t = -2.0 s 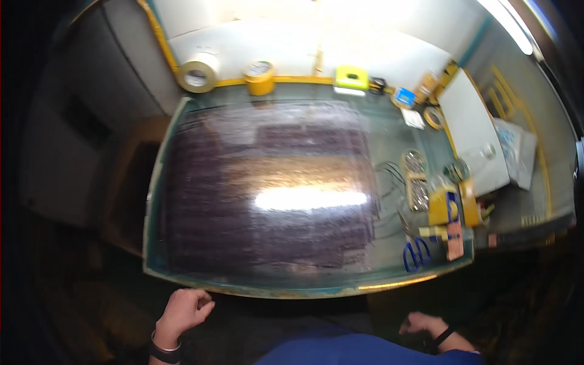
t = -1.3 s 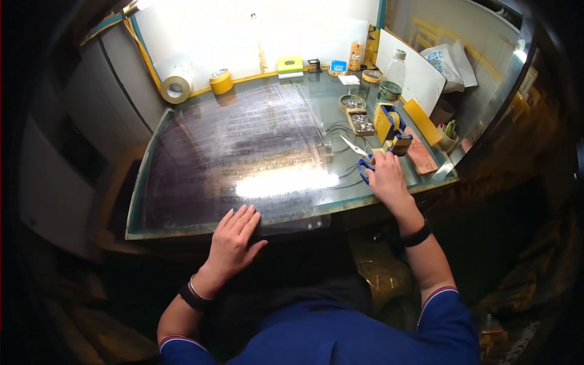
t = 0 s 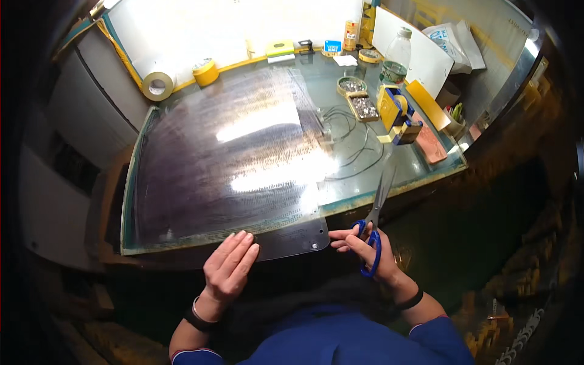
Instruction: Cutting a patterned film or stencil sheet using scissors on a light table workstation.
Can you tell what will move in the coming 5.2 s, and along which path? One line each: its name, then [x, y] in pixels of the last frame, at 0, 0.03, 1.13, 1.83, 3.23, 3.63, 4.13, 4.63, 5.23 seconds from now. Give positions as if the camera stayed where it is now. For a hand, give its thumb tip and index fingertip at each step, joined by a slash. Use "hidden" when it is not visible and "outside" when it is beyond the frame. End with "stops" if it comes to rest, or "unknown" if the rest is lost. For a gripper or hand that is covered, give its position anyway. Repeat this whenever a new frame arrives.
blue-handled scissors: [375, 215] [372, 217] [367, 268] [358, 275] [360, 276] [358, 275] [357, 271] [357, 269] [356, 261]
patterned transparent film sheet: [233, 182] [234, 184] [245, 198] [238, 195] [240, 200] [245, 201] [247, 202] [249, 204] [248, 207]
left hand: [242, 250]/[250, 242] [246, 253]/[254, 245] [319, 241]/[326, 243] [312, 238]/[320, 242] [322, 241]/[326, 245] [325, 240]/[329, 245] [328, 242]/[331, 246] [331, 247]/[335, 250] [334, 253]/[341, 256]
right hand: [350, 236]/[350, 237] [346, 239]/[349, 238] [361, 285]/[353, 294] [351, 292]/[348, 298] [344, 289]/[355, 298] [342, 289]/[359, 294] [342, 284]/[359, 290] [341, 281]/[358, 286] [340, 273]/[355, 278]

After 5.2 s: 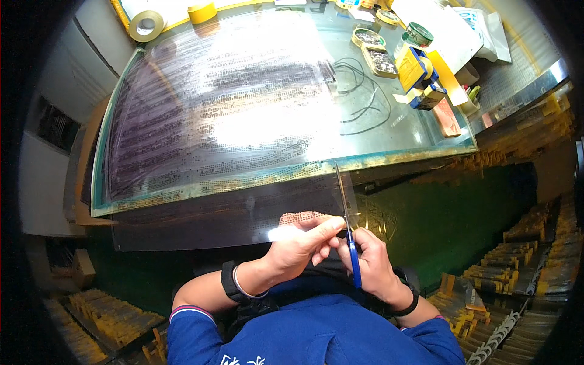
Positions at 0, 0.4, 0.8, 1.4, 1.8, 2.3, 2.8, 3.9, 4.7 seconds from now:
blue-handled scissors: [349, 229] [348, 225] [350, 224] [351, 218] [352, 207] [351, 202] [350, 196] [339, 148] [315, 183]
patterned transparent film sheet: [233, 157] [232, 159] [233, 163] [234, 166] [236, 169] [236, 167] [237, 165] [206, 141] [203, 128]
left hand: [336, 221]/[343, 224] [337, 227]/[342, 231] [340, 231]/[344, 241] [345, 241]/[347, 247] [348, 249]/[350, 254] [347, 252]/[349, 257] [346, 251]/[350, 257] [230, 291]/[242, 298] outside
right hand: [338, 244]/[353, 251] [338, 242]/[353, 249] [339, 243]/[352, 246] [337, 233]/[352, 241] [337, 221]/[351, 232] [336, 217]/[348, 228] [335, 217]/[349, 229] [346, 162]/[352, 141] [283, 221]/[293, 215]

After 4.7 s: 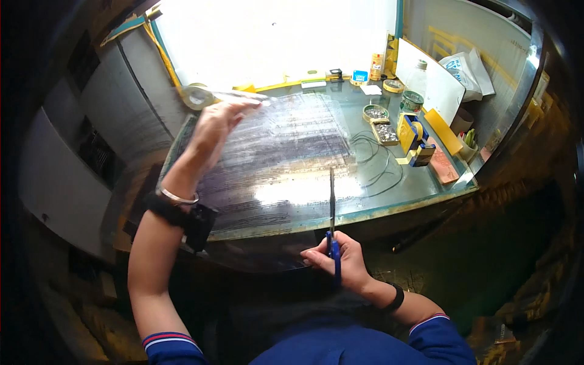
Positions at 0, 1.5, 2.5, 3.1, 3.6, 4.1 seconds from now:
blue-handled scissors: [333, 228] [365, 266] [356, 275] [356, 271] [354, 268] [353, 265]
patterned transparent film sheet: [260, 187] [266, 196] [268, 206] [268, 208] [268, 214] [268, 219]
left hand: [233, 98]/[251, 98] [335, 241]/[340, 238] [339, 241]/[344, 239] [339, 247]/[344, 245] [339, 256]/[345, 256] [342, 266]/[348, 264]
right hand: [310, 255]/[317, 252] [369, 276]/[355, 293] [349, 283]/[348, 299] [346, 282]/[352, 295] [345, 279]/[353, 294] [344, 275]/[345, 288]

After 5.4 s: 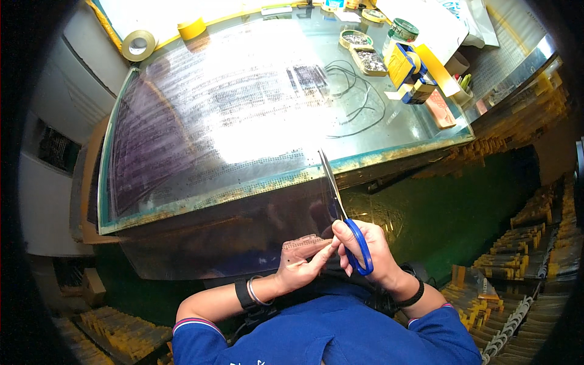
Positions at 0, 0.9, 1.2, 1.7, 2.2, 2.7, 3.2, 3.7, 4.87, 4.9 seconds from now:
blue-handled scissors: [341, 214] [354, 237] [350, 242] [345, 236] [340, 241] [339, 239] [339, 234] [339, 230] [341, 217] [341, 217]
patterned transparent film sheet: [228, 184] [213, 163] [211, 163] [210, 163] [212, 168] [214, 168] [216, 169] [218, 171] [221, 181] [221, 180]
left hand: [330, 249]/[336, 242] [294, 209]/[306, 208] [290, 205]/[301, 209] [295, 207]/[301, 213] [302, 207]/[308, 212] [308, 203]/[314, 209] [312, 207]/[320, 212] [319, 215]/[326, 220] [334, 232]/[339, 243] [334, 232]/[339, 244]
right hand: [336, 224]/[337, 246] [350, 254]/[359, 261] [348, 261]/[359, 265] [351, 256]/[356, 268] [333, 261]/[344, 272] [330, 257]/[350, 263] [331, 252]/[350, 259] [330, 248]/[349, 255] [336, 241]/[348, 241] [336, 241]/[348, 241]

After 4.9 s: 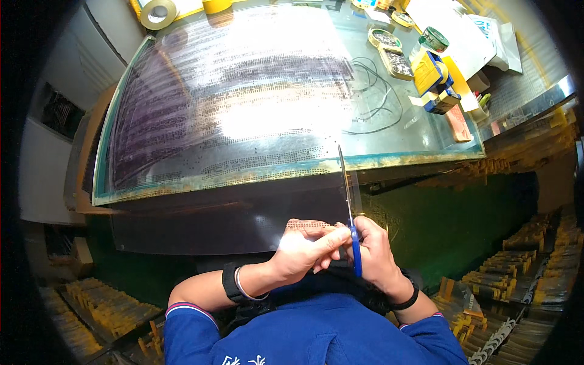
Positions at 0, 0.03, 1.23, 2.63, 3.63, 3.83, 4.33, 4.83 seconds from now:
blue-handled scissors: [350, 214] [350, 214] [348, 197] [339, 165] [356, 205] [365, 189] [369, 193] [379, 183]
patterned transparent film sheet: [233, 162] [233, 161] [230, 167] [217, 128] [185, 157] [188, 153] [176, 137] [174, 134]
left hand: [346, 230]/[348, 242] [346, 230]/[348, 242] [349, 243]/[350, 255] [190, 230]/[207, 216] [114, 222]/[117, 213] [109, 221]/[111, 209] [105, 220]/[107, 209] [92, 204]/[97, 195]
right hand: [343, 239]/[355, 240] [343, 238]/[355, 240] [335, 212]/[349, 225] [355, 189]/[364, 163] [342, 234]/[354, 228] [344, 220]/[352, 215] [346, 216]/[358, 211] [358, 201]/[369, 200]

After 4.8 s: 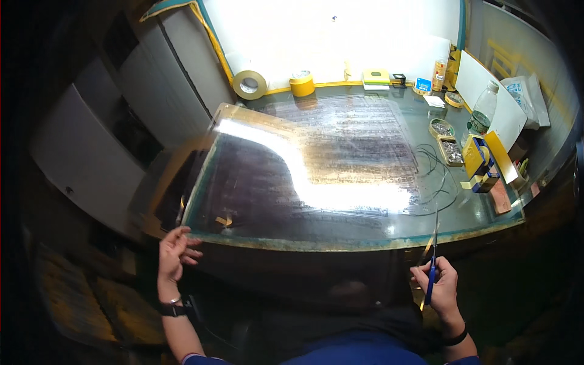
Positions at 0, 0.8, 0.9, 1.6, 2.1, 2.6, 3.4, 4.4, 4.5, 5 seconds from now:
blue-handled scissors: [433, 257] [442, 252] [443, 251] [441, 247] [452, 242] [457, 251] [433, 287] [409, 299] stops
patterned transparent film sheet: [297, 210] [180, 205] [179, 196] [179, 196] [179, 196] hidden hidden hidden hidden hidden
patterned transparent film sheet: hidden [299, 171] [299, 171] [299, 171] [331, 174] [336, 194] [327, 204] [314, 215] stops
left hand: [183, 235]/[188, 229] [172, 240]/[171, 237] [186, 241]/[184, 238] [170, 220]/[162, 219] [342, 258]/[340, 231] [278, 246]/[289, 239] [399, 269]/[404, 270] [396, 267]/[400, 264] stops
right hand: [416, 271]/[424, 271] [420, 268]/[429, 270] [421, 268]/[429, 269] [420, 262]/[430, 263] [430, 257]/[436, 257] [442, 260]/[440, 264] [429, 303]/[411, 307] [412, 306]/[396, 328] [407, 308]/[395, 327] [399, 312]/[397, 326]

